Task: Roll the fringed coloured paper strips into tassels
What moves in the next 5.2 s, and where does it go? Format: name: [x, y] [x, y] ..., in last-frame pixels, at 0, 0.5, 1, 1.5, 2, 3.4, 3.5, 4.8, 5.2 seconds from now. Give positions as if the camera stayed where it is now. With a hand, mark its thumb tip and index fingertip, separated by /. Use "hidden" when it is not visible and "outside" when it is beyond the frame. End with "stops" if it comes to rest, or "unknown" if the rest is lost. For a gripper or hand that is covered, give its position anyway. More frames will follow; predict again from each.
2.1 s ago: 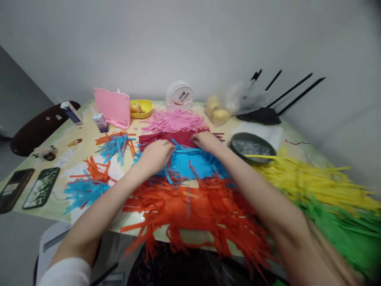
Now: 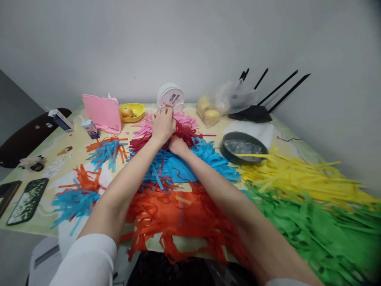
dark red fringed paper strip: [173, 133] [154, 119] [146, 135] [131, 166] [154, 194] [167, 220] [170, 221] stops
left hand: [172, 119]/[173, 114] [135, 106]/[136, 105] unknown

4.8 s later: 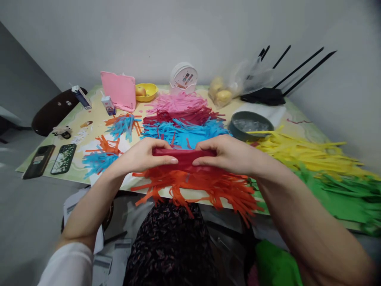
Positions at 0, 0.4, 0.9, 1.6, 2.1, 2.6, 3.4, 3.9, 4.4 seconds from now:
dark red fringed paper strip: [185, 159] [183, 159] [184, 160] [183, 160] [185, 160] [183, 159] [185, 165] [179, 159] [175, 153]
left hand: [177, 161]/[168, 162] [174, 158]/[169, 160] [165, 159]/[169, 164] [170, 160]/[171, 160] [169, 159]/[175, 160] [172, 161]/[173, 158] [172, 169]/[178, 170] [172, 161]/[177, 166] [171, 152]/[176, 152]
right hand: [191, 162]/[205, 166] [194, 158]/[199, 161] [204, 164]/[200, 168] [195, 162]/[193, 160] [200, 162]/[195, 163] [195, 162]/[193, 159] [199, 165]/[194, 169] [190, 163]/[182, 159] [177, 153]/[176, 155]

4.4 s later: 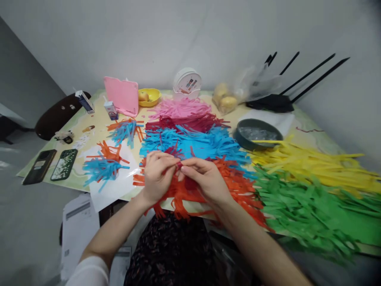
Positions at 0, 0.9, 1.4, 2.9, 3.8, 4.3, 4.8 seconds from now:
dark red fringed paper strip: [179, 166] [181, 163] [182, 170] [179, 184] [175, 182] [89, 134] [105, 132]
left hand: [175, 165]/[180, 164] [185, 143]/[187, 147] [186, 154]/[187, 155] [181, 178]/[178, 179] [174, 177]/[175, 174] [103, 118]/[107, 115] unknown
right hand: [182, 169]/[180, 169] [238, 125]/[241, 123] [255, 125]/[252, 125] [183, 179]/[182, 179] [182, 173]/[185, 178] [189, 155]/[187, 156] [202, 122]/[200, 124]

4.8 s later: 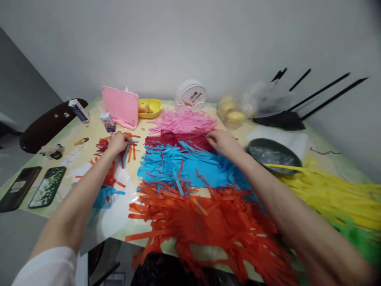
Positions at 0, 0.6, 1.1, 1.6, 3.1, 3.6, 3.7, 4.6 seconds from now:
dark red fringed paper strip: [99, 149] [115, 145] stops
dark red fringed paper strip: [185, 139] [185, 139] [185, 139] [187, 139] [187, 130] [101, 64] [95, 58] [196, 193]
right hand: [209, 140]/[206, 142] [208, 147]/[208, 148] [207, 148]/[206, 147] [204, 144]/[202, 146] [187, 148]/[189, 144] [203, 133]/[204, 132] [211, 132]/[210, 134] [213, 233]/[213, 208]

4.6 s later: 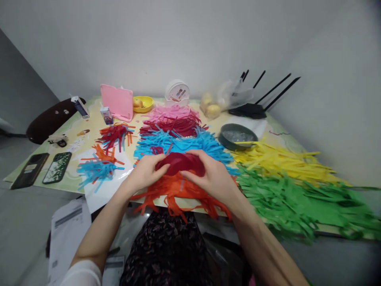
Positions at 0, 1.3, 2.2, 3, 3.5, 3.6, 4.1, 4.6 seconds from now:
dark red fringed paper strip: [180, 163] [181, 173] [180, 172] stops
left hand: [168, 165]/[165, 170] [167, 172]/[171, 167] [170, 171]/[161, 174] [159, 170]/[163, 174] [166, 171]/[164, 170] stops
right hand: [184, 169]/[185, 157] [197, 168]/[198, 182] [187, 171]/[195, 174] [198, 172]/[191, 176] [191, 174]/[190, 176] [192, 172]/[192, 173] [193, 173]/[190, 175] [191, 171]/[189, 168]

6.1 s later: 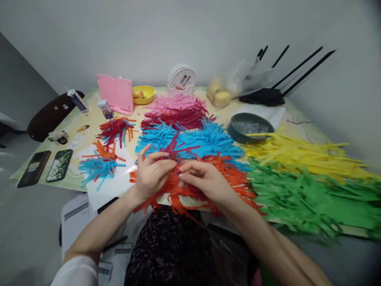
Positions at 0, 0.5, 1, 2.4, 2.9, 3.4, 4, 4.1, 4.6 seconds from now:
dark red fringed paper strip: [176, 165] [180, 148] [181, 164] [174, 181] [172, 184] [174, 184] [173, 184] [173, 184] [171, 180]
left hand: [172, 168]/[178, 169] [174, 147]/[178, 146] [174, 149]/[171, 150] [171, 172]/[174, 174] [171, 173]/[173, 174] [174, 174]/[175, 176] [175, 174]/[175, 175] [175, 174]/[175, 175] [174, 173]/[174, 172]
right hand: [178, 176]/[177, 177] [190, 147]/[185, 148] [237, 117]/[240, 112] [177, 167]/[177, 175] [177, 172]/[174, 173] [177, 172]/[177, 177] [176, 175]/[177, 174] [179, 172]/[179, 173] [180, 166]/[185, 172]

